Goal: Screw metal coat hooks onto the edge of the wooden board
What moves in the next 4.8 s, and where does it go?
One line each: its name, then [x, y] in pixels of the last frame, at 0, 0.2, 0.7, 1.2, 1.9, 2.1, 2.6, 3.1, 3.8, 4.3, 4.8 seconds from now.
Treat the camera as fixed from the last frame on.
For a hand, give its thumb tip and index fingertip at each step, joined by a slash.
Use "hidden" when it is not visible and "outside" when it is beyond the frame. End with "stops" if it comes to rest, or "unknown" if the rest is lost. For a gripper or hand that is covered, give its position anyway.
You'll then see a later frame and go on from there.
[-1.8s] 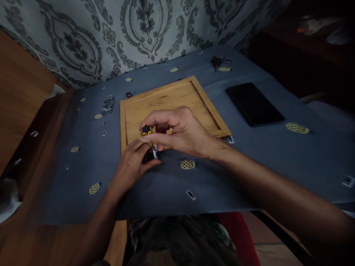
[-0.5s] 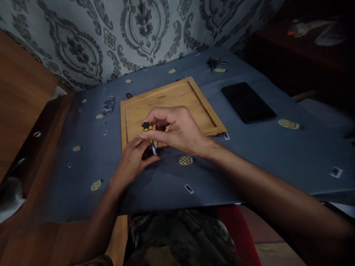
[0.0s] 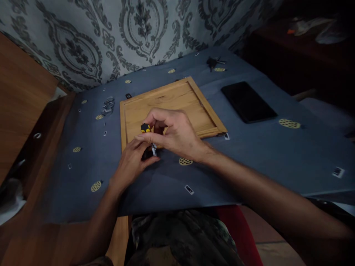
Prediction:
yellow and black screwdriver: [147, 133] [150, 123] [154, 130] [155, 130] [150, 131] [149, 131] [159, 121] [155, 132] [166, 117] [162, 122] [171, 108]
left hand: [159, 156]/[155, 144] [159, 156]/[155, 145] [160, 157]/[154, 147] [160, 156]/[154, 146] [159, 156]/[155, 146] [159, 155]/[155, 147] [160, 157]/[153, 147] [160, 156]/[153, 147] [160, 156]/[154, 148] [161, 158]/[153, 148] [141, 146]/[138, 141]
right hand: [131, 134]/[149, 133] [131, 124]/[152, 125] [140, 126]/[152, 125] [141, 126]/[153, 125] [138, 130]/[144, 132] [138, 131]/[140, 132] [148, 112]/[157, 114] [145, 125]/[150, 124] [160, 104]/[166, 106] [154, 114]/[163, 111] [179, 84]/[184, 92]

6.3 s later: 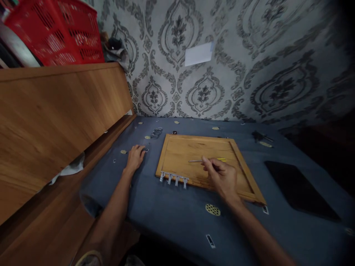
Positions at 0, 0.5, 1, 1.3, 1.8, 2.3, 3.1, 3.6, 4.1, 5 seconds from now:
silver metal coat hook: hidden hidden hidden hidden [152, 141] [151, 141] [171, 164] [194, 220] [199, 190] [195, 195]
left hand: [143, 151]/[145, 148] [152, 141]/[149, 137] [152, 139]/[150, 135] [151, 140]/[151, 136] [149, 142]/[152, 140] [151, 141]/[151, 137] [166, 161]/[165, 163] [183, 209]/[189, 217] [189, 192]/[194, 182] [184, 185]/[191, 185]
right hand: [201, 157]/[203, 170] [201, 159]/[203, 172] [202, 159]/[203, 169] [201, 159]/[202, 169] [200, 159]/[203, 171] [201, 158]/[203, 169] [192, 168]/[187, 172] [197, 227]/[197, 235] [195, 196]/[197, 203] [192, 205]/[194, 211]

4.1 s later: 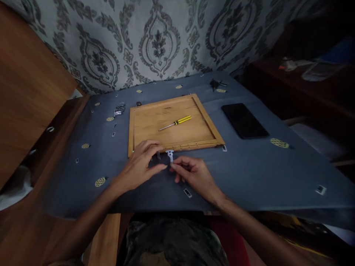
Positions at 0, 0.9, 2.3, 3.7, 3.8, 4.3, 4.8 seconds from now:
left hand: [162, 163]/[164, 151] [156, 158]/[162, 156] [158, 144]/[159, 138] [170, 161]/[167, 151] [171, 161]/[167, 151] [169, 161]/[163, 145] [172, 163]/[165, 150]
right hand: [168, 164]/[171, 169] [169, 172]/[171, 176] [166, 161]/[168, 165] [176, 157]/[165, 152] [176, 157]/[165, 152] [177, 156]/[166, 152] [177, 153]/[168, 151]

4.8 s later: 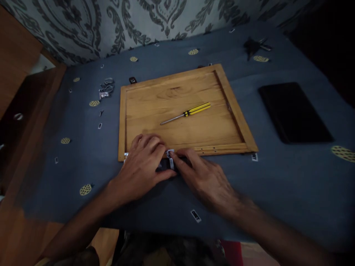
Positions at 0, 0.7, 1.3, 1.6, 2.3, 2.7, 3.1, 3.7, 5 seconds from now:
left hand: [175, 171]/[167, 154] [175, 169]/[168, 154] [175, 168]/[169, 154] [175, 168]/[168, 155] [172, 170]/[164, 151] [175, 171]/[168, 155] [174, 169]/[167, 156] [175, 168]/[168, 156] [133, 129]/[135, 129]
right hand: [184, 162]/[171, 155] [185, 164]/[172, 156] [185, 164]/[171, 158] [184, 166]/[169, 159] [187, 165]/[170, 160] [184, 164]/[170, 160] [186, 163]/[170, 160] [187, 165]/[169, 159] [178, 168]/[168, 160]

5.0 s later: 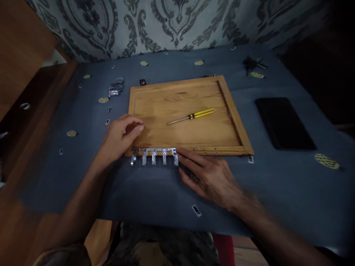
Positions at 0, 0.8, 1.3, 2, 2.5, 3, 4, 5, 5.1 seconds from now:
left hand: [144, 125]/[144, 126] [174, 170]/[172, 151] [175, 169]/[171, 152] [177, 167]/[172, 154] [177, 166]/[171, 155] [177, 165]/[172, 154] [176, 164]/[172, 154] [115, 128]/[117, 126] [111, 126]/[113, 125]

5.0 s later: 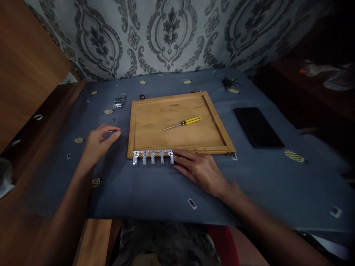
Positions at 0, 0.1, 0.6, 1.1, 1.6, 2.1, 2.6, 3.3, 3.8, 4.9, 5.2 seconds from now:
left hand: [120, 133]/[121, 132] [116, 132]/[118, 131] [110, 132]/[114, 131] [101, 131]/[106, 128] [106, 127]/[111, 123] [114, 119]/[111, 117] [109, 124]/[110, 125] [136, 131]/[135, 129] [168, 145]/[168, 145] [167, 150]/[170, 153] [165, 151]/[169, 154]

